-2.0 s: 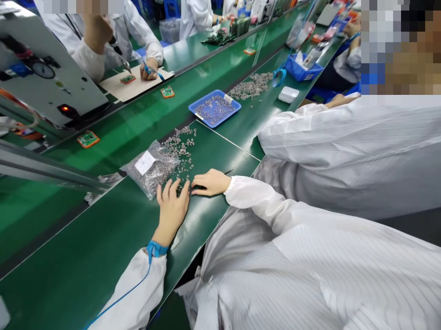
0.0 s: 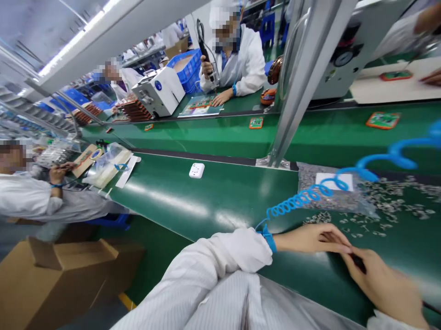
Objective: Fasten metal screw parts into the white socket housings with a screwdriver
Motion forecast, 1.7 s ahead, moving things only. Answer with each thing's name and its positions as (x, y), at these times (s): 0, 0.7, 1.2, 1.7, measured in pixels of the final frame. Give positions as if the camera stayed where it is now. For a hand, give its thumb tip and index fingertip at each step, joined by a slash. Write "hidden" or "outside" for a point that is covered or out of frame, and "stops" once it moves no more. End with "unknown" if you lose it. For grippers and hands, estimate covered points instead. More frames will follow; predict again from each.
thin black tweezers: (362, 267) (399, 284) hidden hidden
left hand: (354, 261)/(347, 247) (362, 265)/(350, 241) (353, 255)/(339, 239) (344, 233)/(326, 224)
right hand: (340, 249)/(353, 246) (348, 244)/(351, 238) (355, 257)/(349, 240) (340, 236)/(331, 225)

